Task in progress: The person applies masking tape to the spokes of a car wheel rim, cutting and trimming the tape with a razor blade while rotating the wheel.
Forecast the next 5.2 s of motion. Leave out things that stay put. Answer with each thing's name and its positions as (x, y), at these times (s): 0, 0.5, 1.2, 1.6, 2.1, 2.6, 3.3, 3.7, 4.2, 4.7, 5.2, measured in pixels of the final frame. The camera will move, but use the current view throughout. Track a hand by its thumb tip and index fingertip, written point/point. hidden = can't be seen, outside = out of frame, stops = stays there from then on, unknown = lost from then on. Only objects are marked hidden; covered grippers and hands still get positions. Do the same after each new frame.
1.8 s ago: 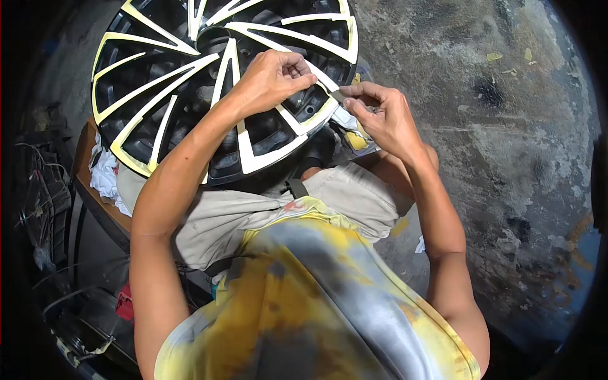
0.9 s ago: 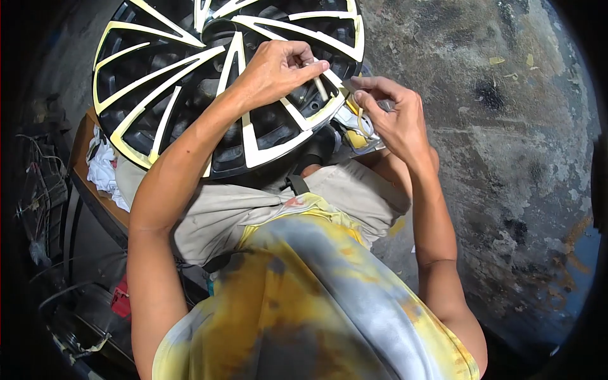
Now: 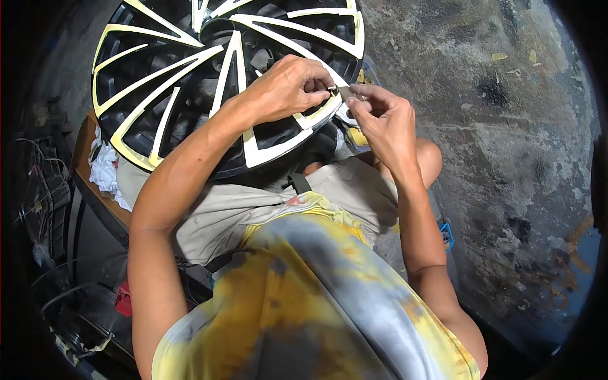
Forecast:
razor blade: (345, 93) (342, 101) (336, 103) (331, 111) (322, 117) (315, 116) (290, 30) (241, 3) (238, 10) (242, 2) (235, 13)
masking tape scraps: (332, 90) (333, 94) (329, 96) (327, 95) (322, 97) (320, 89) (213, 23) hidden hidden hidden hidden
left hand: (328, 96)/(330, 84) (327, 96)/(325, 85) (321, 93)/(320, 82) (322, 93)/(319, 83) (321, 87)/(318, 78) (317, 84)/(314, 73) (217, 11)/(210, 4) (224, 33)/(230, 20) (224, 39)/(231, 15) (219, 40)/(229, 13) (226, 42)/(233, 19)
right hand: (350, 100)/(352, 91) (348, 113)/(351, 101) (339, 114)/(341, 103) (337, 122)/(340, 112) (324, 126)/(327, 117) (312, 125)/(317, 115) (300, 36)/(300, 31) (247, 3)/outside (242, 11)/(245, 4) (246, 5)/outside (238, 16)/(239, 6)

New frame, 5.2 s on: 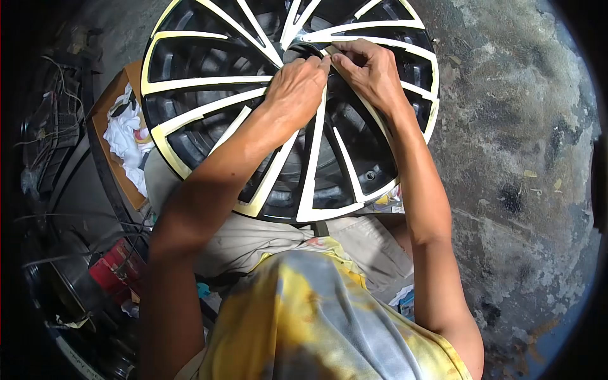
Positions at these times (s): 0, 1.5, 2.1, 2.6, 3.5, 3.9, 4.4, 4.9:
razor blade: (333, 50) (328, 48) (330, 48) (330, 45) (332, 44) (352, 43) (335, 52) (335, 50)
left hand: (310, 76)/(326, 54) (312, 77)/(328, 54) (313, 77)/(330, 53) (312, 62)/(317, 50) (319, 55)/(317, 47) (322, 55)/(314, 48) (321, 55)/(312, 49) (319, 56)/(309, 51)
right hand: (336, 56)/(338, 43) (335, 53)/(333, 44) (338, 52)/(333, 43) (339, 49)/(335, 40) (342, 48)/(336, 38) (359, 47)/(354, 38) (345, 55)/(341, 46) (342, 53)/(340, 44)

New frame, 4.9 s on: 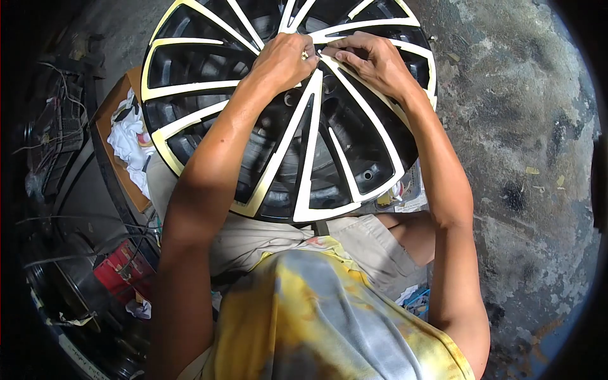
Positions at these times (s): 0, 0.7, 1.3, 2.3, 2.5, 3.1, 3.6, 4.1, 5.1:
razor blade: (329, 51) (328, 53) (337, 48) (344, 39) (362, 33) (330, 53) (329, 53) (329, 53) (330, 58)
masking tape scraps: (305, 55) (301, 55) (315, 62) (315, 61) (316, 60) (318, 60) (317, 60) (318, 60) (308, 56)
left hand: (314, 57)/(304, 53) (306, 56)/(299, 53) (320, 62)/(310, 67) (312, 60)/(302, 69) (325, 56)/(300, 69) (318, 61)/(304, 75) (315, 62)/(303, 73) (316, 62)/(306, 69) (317, 65)/(306, 64)
right hand: (336, 54)/(334, 45) (336, 56)/(330, 49) (345, 52)/(345, 49) (352, 42)/(353, 43) (370, 40)/(373, 44) (343, 56)/(337, 44) (337, 56)/(329, 48) (340, 55)/(331, 48) (340, 63)/(331, 55)

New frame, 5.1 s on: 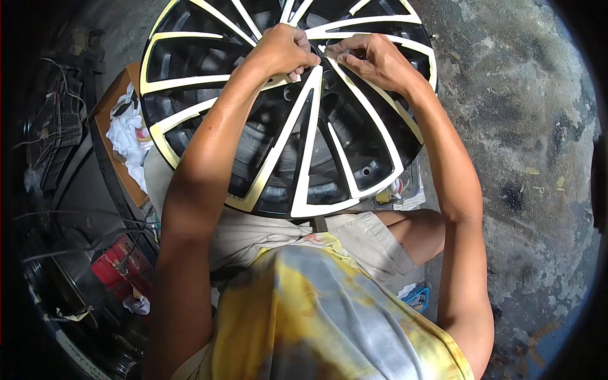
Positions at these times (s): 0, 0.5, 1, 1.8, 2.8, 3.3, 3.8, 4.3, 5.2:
razor blade: (331, 53) (333, 53) (338, 53) (343, 59) (341, 61) (341, 64) (345, 67) (351, 75) (363, 96)
masking tape scraps: (308, 51) (302, 48) (306, 53) (311, 54) (312, 55) (312, 56) (314, 58) (326, 73) (336, 85)
left hand: (317, 60)/(306, 58) (315, 53)/(316, 56) (318, 56)/(318, 47) (331, 64)/(315, 62) (326, 70)/(316, 66) (324, 72)/(314, 66) (322, 70)/(313, 69) (318, 72)/(309, 69) (340, 69)/(336, 71)
right hand: (340, 59)/(331, 50) (346, 58)/(335, 50) (347, 57)/(341, 45) (354, 65)/(349, 52) (354, 64)/(343, 56) (352, 68)/(343, 63) (357, 71)/(347, 66) (360, 78)/(353, 71) (373, 98)/(367, 88)

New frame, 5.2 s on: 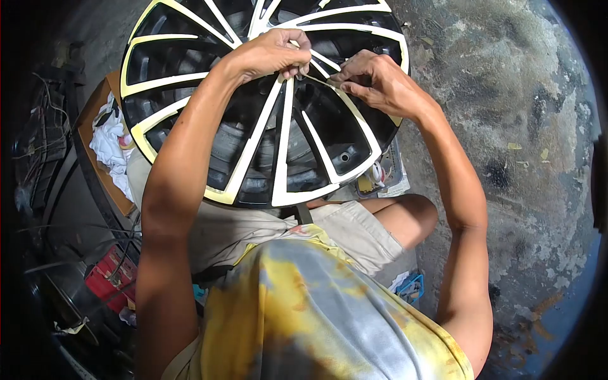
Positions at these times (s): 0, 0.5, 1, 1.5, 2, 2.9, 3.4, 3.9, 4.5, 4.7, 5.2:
razor blade: (334, 83) (342, 83) (343, 84) (351, 100) (359, 107) (413, 158) (414, 161) (412, 157) (428, 121) (417, 109) (402, 150)
masking tape scraps: (308, 75) (320, 83) (322, 89) (320, 93) (319, 91) (367, 163) (397, 180) (407, 177) hidden hidden hidden
left hand: (311, 59)/(307, 61) (322, 88)/(312, 84) (316, 90)/(306, 87) (312, 90)/(302, 89) (317, 83)/(300, 86) (376, 169)/(380, 160) (381, 180)/(378, 179) (399, 186)/(391, 177) (188, 19)/(179, 28) (126, 54)/(106, 58) outside/(156, 4)
right hand: (344, 84)/(339, 75) (352, 86)/(344, 78) (354, 90)/(345, 81) (361, 107)/(354, 97) (369, 114)/(363, 101) (412, 164)/(409, 157) (412, 167)/(406, 162) (411, 162)/(404, 158) (415, 109)/(407, 115) (403, 97)/(395, 107) (390, 139)/(379, 154)

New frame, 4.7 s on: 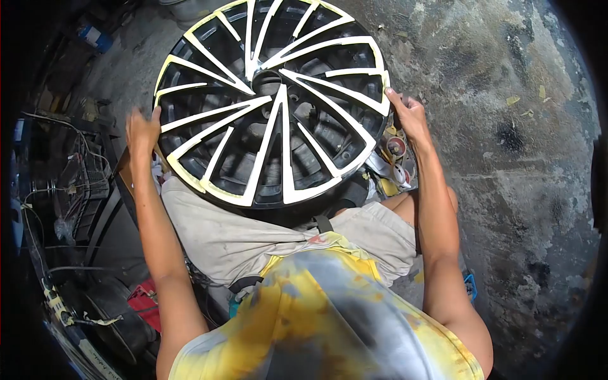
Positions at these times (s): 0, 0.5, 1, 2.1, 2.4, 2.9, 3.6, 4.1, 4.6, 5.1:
black wheel rim with taped spokes: (268, 84) (269, 84) (280, 103) (272, 122) (271, 125) (270, 128) (267, 121) (272, 125) stops
razor blade: (404, 97) (396, 136) (402, 145) (380, 61) (376, 62) (377, 66) stops
left hand: (154, 105)/(137, 109) (171, 54)/(168, 63) (168, 90)/(164, 102) (342, 99)/(347, 83) (354, 93)/(361, 76) (353, 99)/(357, 78) (280, 130)/(277, 104) (318, 114)/(322, 86) (365, 88)/(371, 65) (354, 92)/(366, 76)
right hand: (386, 90)/(385, 102) (380, 129)/(377, 146) (389, 145)/(391, 157) (387, 65)/(385, 57) (382, 67)/(380, 57) (380, 70)/(379, 64) (382, 76)/(381, 66) (381, 77)/(385, 66) (383, 76)/(385, 65) (377, 76)/(380, 70)

